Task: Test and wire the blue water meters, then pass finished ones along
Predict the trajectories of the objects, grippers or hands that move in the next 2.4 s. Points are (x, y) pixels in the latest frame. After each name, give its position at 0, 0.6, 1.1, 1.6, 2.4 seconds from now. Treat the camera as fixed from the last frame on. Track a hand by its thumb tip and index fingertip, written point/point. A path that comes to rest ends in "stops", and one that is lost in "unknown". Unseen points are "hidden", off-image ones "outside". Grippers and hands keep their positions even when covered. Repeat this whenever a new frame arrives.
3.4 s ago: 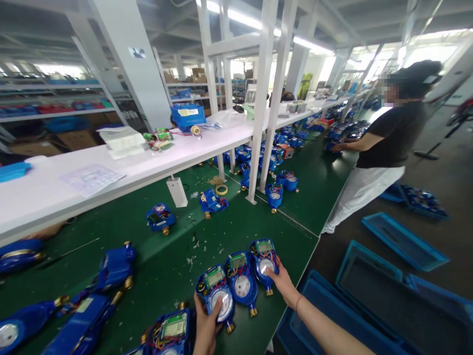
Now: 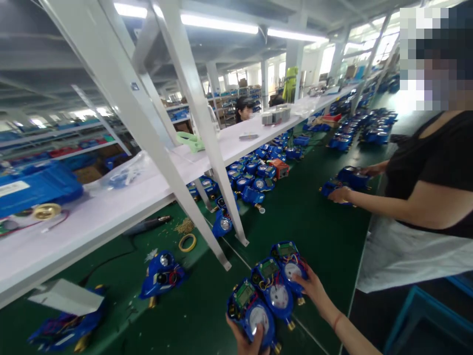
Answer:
bunch of three blue water meters: (271, 290) (298, 209) (288, 213) hidden hidden
left hand: (260, 315)/(228, 317) (293, 219)/(270, 223) (275, 254)/(267, 256) outside unknown
right hand: (294, 270)/(294, 263) (313, 199)/(314, 200) unknown

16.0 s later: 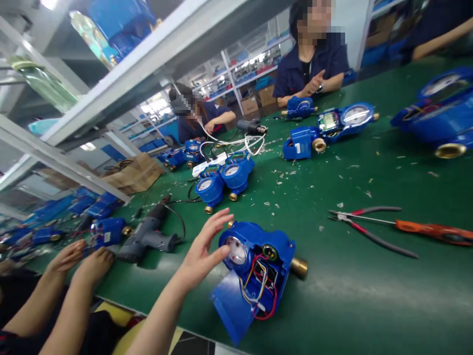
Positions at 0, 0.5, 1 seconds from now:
left hand: (229, 246)/(233, 219) (241, 248)/(242, 226) (207, 282)/(213, 271)

